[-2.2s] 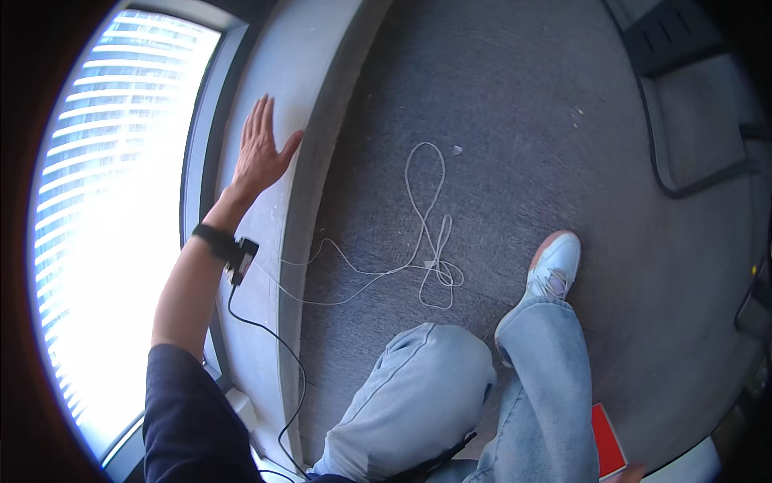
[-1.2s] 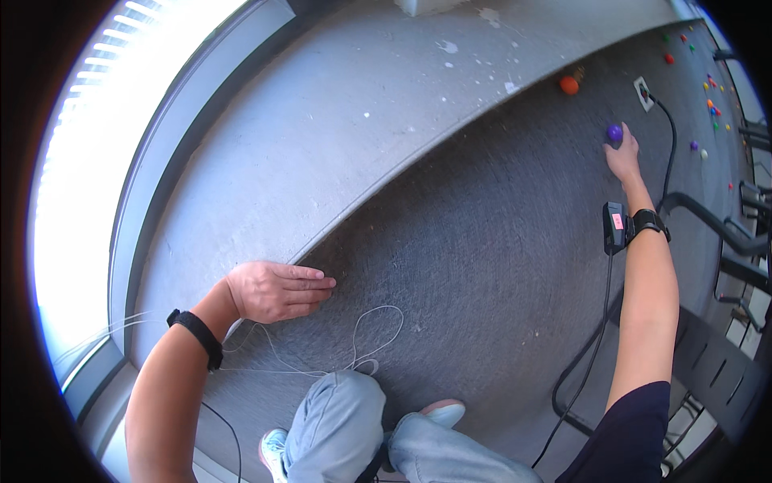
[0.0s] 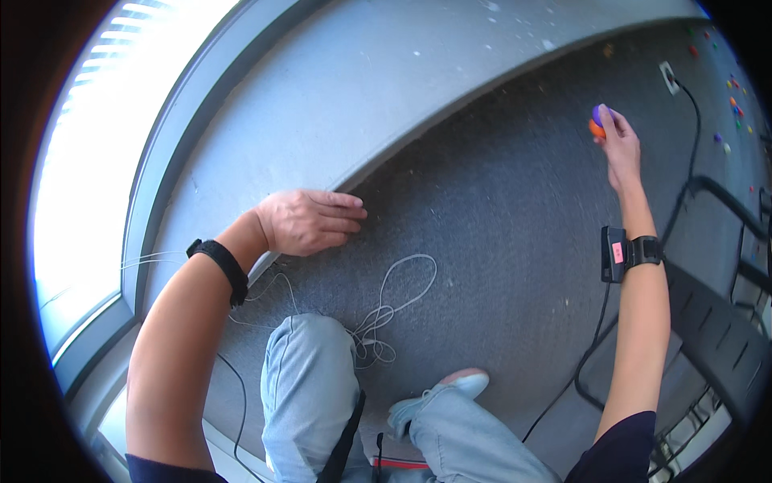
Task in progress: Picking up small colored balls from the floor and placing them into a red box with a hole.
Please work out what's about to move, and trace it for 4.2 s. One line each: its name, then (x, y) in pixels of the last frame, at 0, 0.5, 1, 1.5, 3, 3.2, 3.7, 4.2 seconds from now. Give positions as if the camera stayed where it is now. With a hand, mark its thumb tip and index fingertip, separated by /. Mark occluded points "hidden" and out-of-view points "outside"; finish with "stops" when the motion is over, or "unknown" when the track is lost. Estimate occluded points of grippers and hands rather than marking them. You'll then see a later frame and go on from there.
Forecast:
red box with a hole: (401, 464) (401, 464) (401, 464) (401, 464) outside outside outside outside
purple ball: (601, 115) (578, 447) outside outside hidden hidden hidden hidden
orange ball: (596, 128) (538, 481) outside hidden hidden hidden hidden hidden
left hand: (334, 242)/(342, 235) (342, 223)/(356, 226) (320, 301)/(330, 281) (304, 291)/(306, 270) outside outside outside outside
right hand: (603, 108)/(596, 112) (590, 464)/(586, 433) outside outside outside outside outside outside

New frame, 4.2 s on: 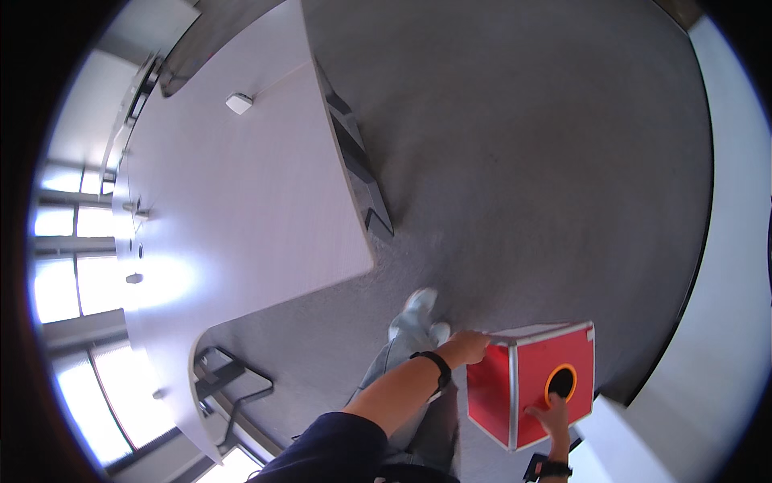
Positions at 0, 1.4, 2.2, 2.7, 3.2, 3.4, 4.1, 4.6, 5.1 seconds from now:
red box with a hole: (531, 384) (567, 350) (620, 361) (610, 367) (648, 306) (638, 229) (447, 76) (328, 27) (239, 69)
left hand: (482, 351)/(479, 351) (343, 358)/(335, 354) (629, 391)/(634, 366) (570, 426)/(581, 405) (330, 417)/(321, 402) (265, 365)/(257, 351) (377, 377)/(379, 377) (263, 256)/(269, 259) (213, 233)/(220, 239)
right hand: (523, 414)/(543, 409) (594, 413)/(612, 385) (595, 421)/(614, 396) (607, 407)/(620, 376) (670, 295)/(677, 291) (651, 210)/(670, 221) (457, 70)/(474, 63) (341, 25)/(347, 14) (245, 57)/(247, 54)

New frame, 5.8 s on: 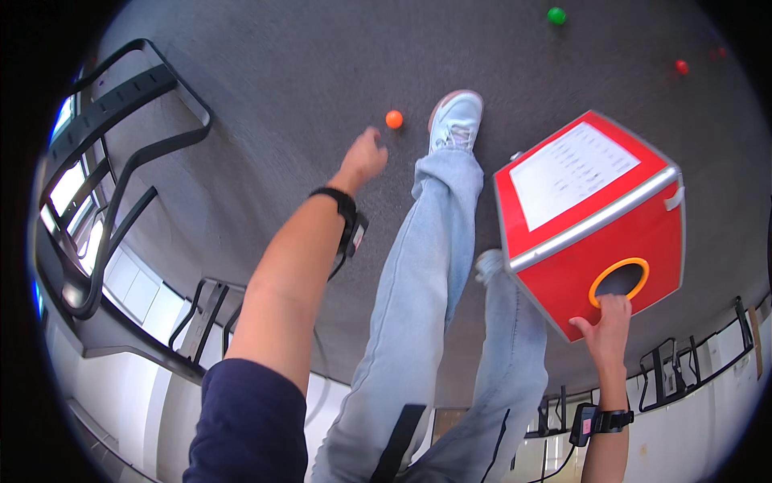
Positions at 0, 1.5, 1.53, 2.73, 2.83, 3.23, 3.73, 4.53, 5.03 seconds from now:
green ball: (556, 16) (556, 16) (556, 16) (633, 261) hidden hidden hidden hidden hidden
left hand: (382, 149)/(376, 134) (574, 256)/(578, 256) (576, 246)/(581, 247) (613, 265)/(627, 261) (579, 279)/(588, 282) (623, 70)/(636, 72) outside (573, 268)/(581, 271) (560, 238)/(572, 233)
right hand: (576, 328)/(597, 304) (566, 320)/(576, 309) (561, 322)/(570, 311) (579, 280)/(590, 288) (583, 276)/(593, 284) (576, 282)/(590, 289) (568, 308)/(586, 311) (585, 270)/(595, 276) outside

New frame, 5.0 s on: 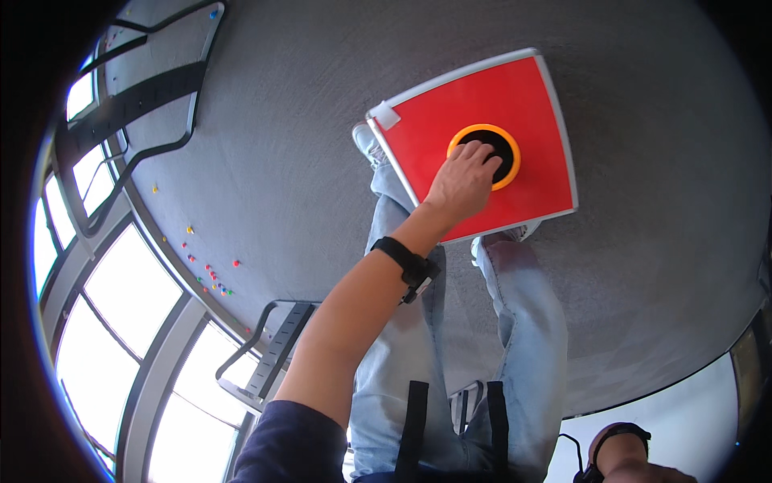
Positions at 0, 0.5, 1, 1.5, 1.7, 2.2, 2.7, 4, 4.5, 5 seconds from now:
red ball: hidden outside outside outside outside outside (355, 8) hidden hidden hidden
left hand: (490, 178)/(499, 160) (523, 184)/(527, 169) (486, 160)/(489, 149) (284, 126)/(291, 121) (286, 132)/(291, 132) (343, 16)/(340, 22) outside/(357, 16) outside outside outside

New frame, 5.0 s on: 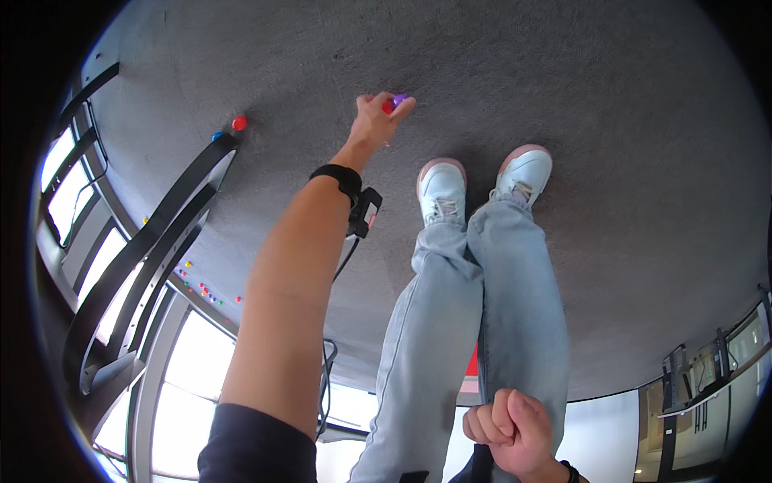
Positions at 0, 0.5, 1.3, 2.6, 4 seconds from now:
purple ball: (401, 101) (373, 197) (457, 365) hidden hidden
red ball: (388, 106) (371, 202) (464, 367) hidden hidden
blue ball: (218, 135) (218, 135) (218, 135) (218, 135) (234, 119)
left hand: (414, 100)/(396, 103) (390, 199)/(382, 192) (458, 357)/(457, 359) (531, 199)/(524, 173) (233, 120)/(229, 117)
right hand: (521, 395)/(509, 436) (491, 379)/(494, 407) (473, 369)/(485, 383) unknown

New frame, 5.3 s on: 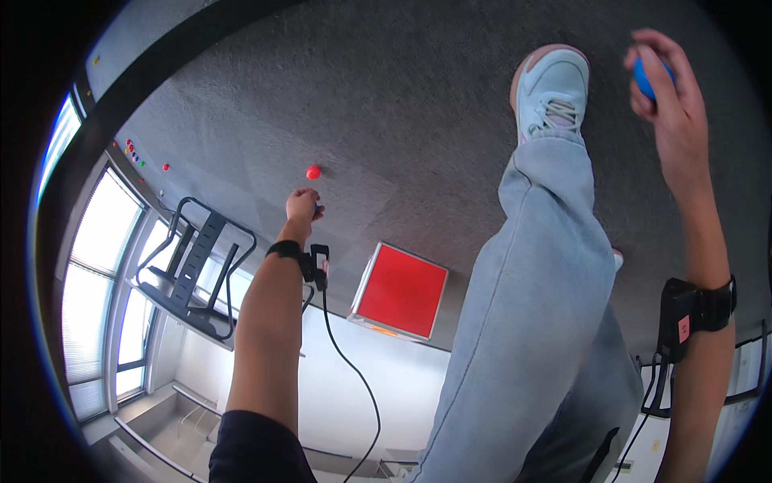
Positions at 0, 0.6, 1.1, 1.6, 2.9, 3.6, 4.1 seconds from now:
red box with a hole: (399, 291) (399, 291) (399, 291) (399, 291) (399, 291) (389, 285) (376, 287)
blue ball: (316, 208) (393, 372) (380, 339) hidden hidden hidden hidden
blue ball: (650, 77) (396, 406) (375, 334) hidden hidden hidden hidden
red ball: (314, 173) (314, 173) (314, 173) (314, 173) (336, 271) hidden hidden
left hand: (322, 190)/(321, 189) (394, 371)/(384, 346) (382, 337)/(379, 326) (373, 315)/(373, 311) (317, 289)/(313, 286) (385, 308)/(385, 303) (364, 308)/(367, 301)
right hand: (657, 60)/(638, 43) (372, 404)/(370, 378) (371, 357)/(375, 336) (351, 334)/(354, 319) (256, 270)/(264, 263) (305, 324)/(304, 312) (372, 353)/(354, 318)

